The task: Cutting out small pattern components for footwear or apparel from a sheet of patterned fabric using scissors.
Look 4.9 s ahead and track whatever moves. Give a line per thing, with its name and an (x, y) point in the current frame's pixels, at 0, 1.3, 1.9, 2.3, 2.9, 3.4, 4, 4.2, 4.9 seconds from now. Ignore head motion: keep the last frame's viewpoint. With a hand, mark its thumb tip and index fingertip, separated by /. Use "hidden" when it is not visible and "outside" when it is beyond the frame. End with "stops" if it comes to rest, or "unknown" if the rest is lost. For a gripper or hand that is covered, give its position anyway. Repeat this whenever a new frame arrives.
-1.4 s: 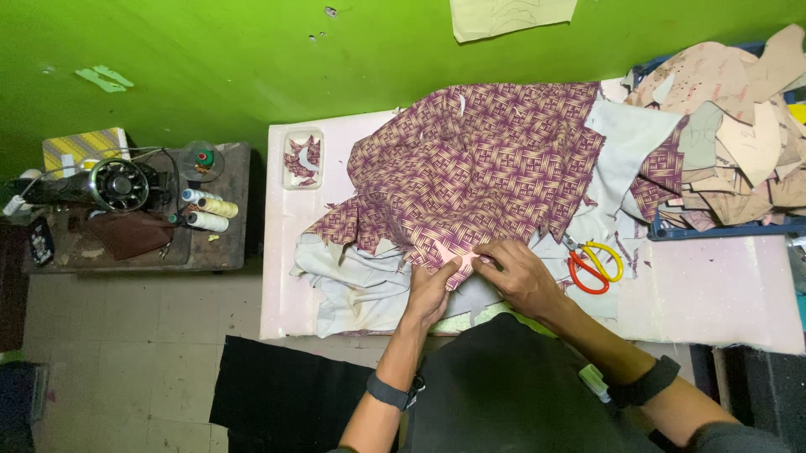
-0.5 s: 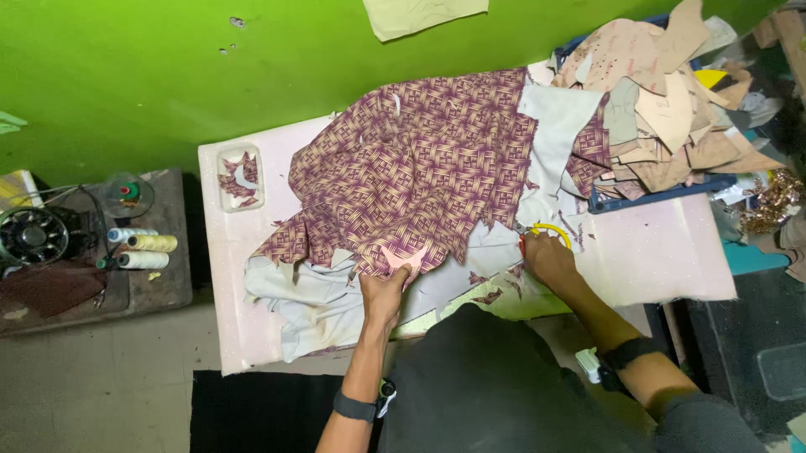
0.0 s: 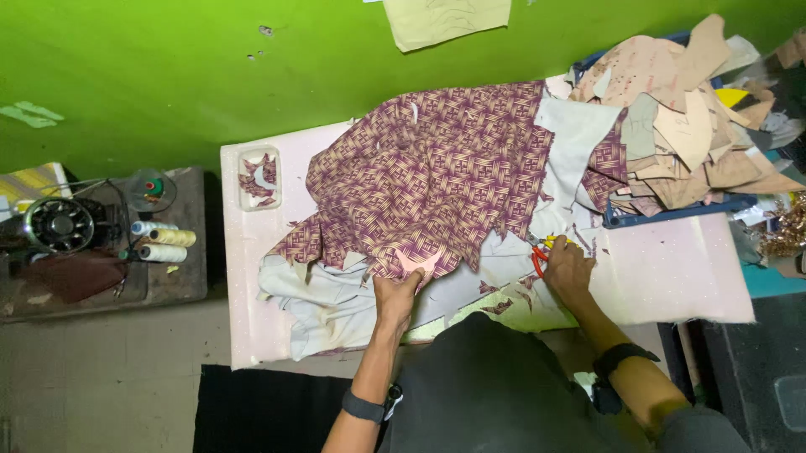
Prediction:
scissors with orange and yellow handles: (540, 249) (465, 284) (453, 285) (450, 284) (452, 285) (453, 281) (456, 282) (455, 281) (460, 286)
small pink pattern template: (418, 264) (419, 226) (419, 232) (423, 234) stops
purple and beige patterned fabric sheet: (428, 176) (428, 157) stops
left hand: (422, 268)/(411, 250) (428, 228)/(408, 212) (427, 235)/(408, 217) (430, 236)/(416, 220) (433, 237)/(421, 223) (432, 238)/(417, 221) stops
right hand: (547, 253)/(560, 246) (474, 278)/(454, 301) (454, 276)/(439, 299) (453, 277)/(438, 298) (454, 279)/(440, 301) (458, 276)/(441, 297) (456, 276)/(443, 300) (455, 275)/(444, 300) (463, 278)/(448, 305)

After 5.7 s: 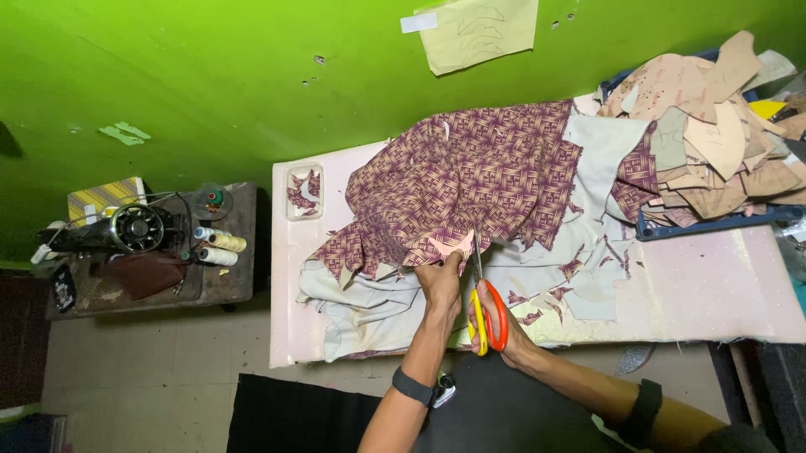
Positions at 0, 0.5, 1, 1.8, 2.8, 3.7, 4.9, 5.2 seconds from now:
scissors with orange and yellow handles: (482, 289) (484, 286) (486, 289) (499, 291) (511, 289) (498, 285) (511, 276) (523, 275)
small pink pattern template: (455, 248) (454, 247) (453, 251) (443, 256) (442, 262) (447, 258) (442, 269) (442, 272)
purple and beige patterned fabric sheet: (460, 180) (458, 179) (457, 184) (452, 183) (449, 194) stops
left hand: (461, 251)/(447, 236) (460, 252)/(447, 237) (458, 256)/(443, 240) (445, 263)/(430, 238) (442, 269)/(430, 244) (450, 264)/(436, 243) (438, 276)/(424, 246) (439, 280)/(425, 246)
right hand: (483, 283)/(472, 312) (485, 281)/(477, 312) (492, 282)/(481, 311) (514, 282)/(497, 315) (532, 283)/(518, 313) (524, 276)/(495, 312) (534, 276)/(531, 296) (552, 281)/(541, 281)

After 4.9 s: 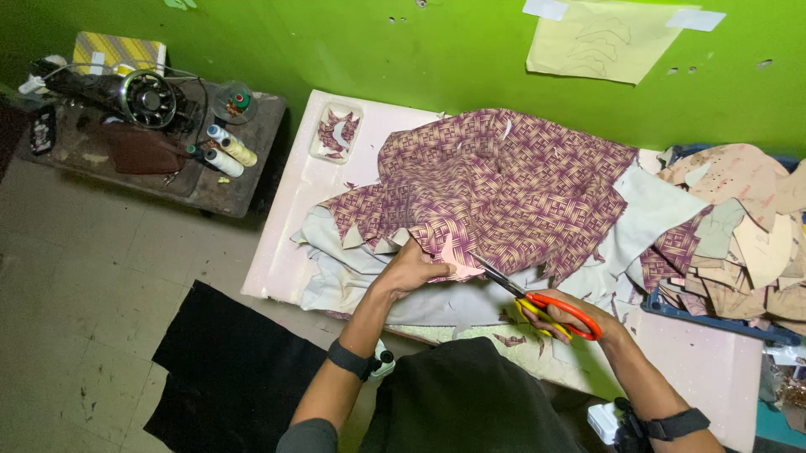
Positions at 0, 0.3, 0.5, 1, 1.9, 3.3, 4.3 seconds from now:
small pink pattern template: (457, 263) (455, 267) (455, 268) (455, 265) (456, 267) (464, 273) (478, 274)
left hand: (452, 269)/(446, 232) (451, 274)/(446, 233) (452, 276)/(449, 237) (451, 272)/(450, 237) (450, 273)/(446, 229) (459, 283)/(455, 235) (474, 283)/(470, 243)
right hand: (558, 310)/(535, 322) (559, 315)/(541, 307) (560, 312)/(531, 299) (566, 309)/(541, 317) (556, 321)/(537, 310) (539, 331)/(537, 311) (547, 338)/(525, 321)

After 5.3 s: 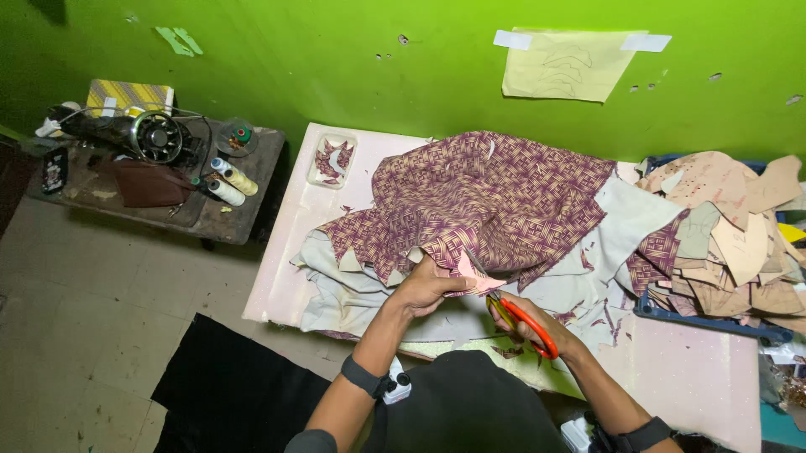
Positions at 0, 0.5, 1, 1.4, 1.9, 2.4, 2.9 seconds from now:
scissors with orange and yellow handles: (500, 302) (497, 300) (493, 301) (491, 299) (506, 299) (511, 300) (528, 301)
small pink pattern template: (474, 276) (470, 271) (474, 271) (477, 270) (470, 282) (467, 285) (456, 300)
left hand: (468, 283)/(471, 257) (465, 276)/(466, 247) (471, 277)/(474, 249) (472, 275)/(474, 246) (464, 288)/(466, 244) (462, 293)/(461, 250) (448, 307)/(420, 292)
right hand: (526, 327)/(499, 321) (517, 327)/(507, 318) (515, 324)/(491, 322) (510, 322)/(488, 319) (535, 317)/(504, 322) (542, 320)/(515, 322) (563, 324)/(549, 321)

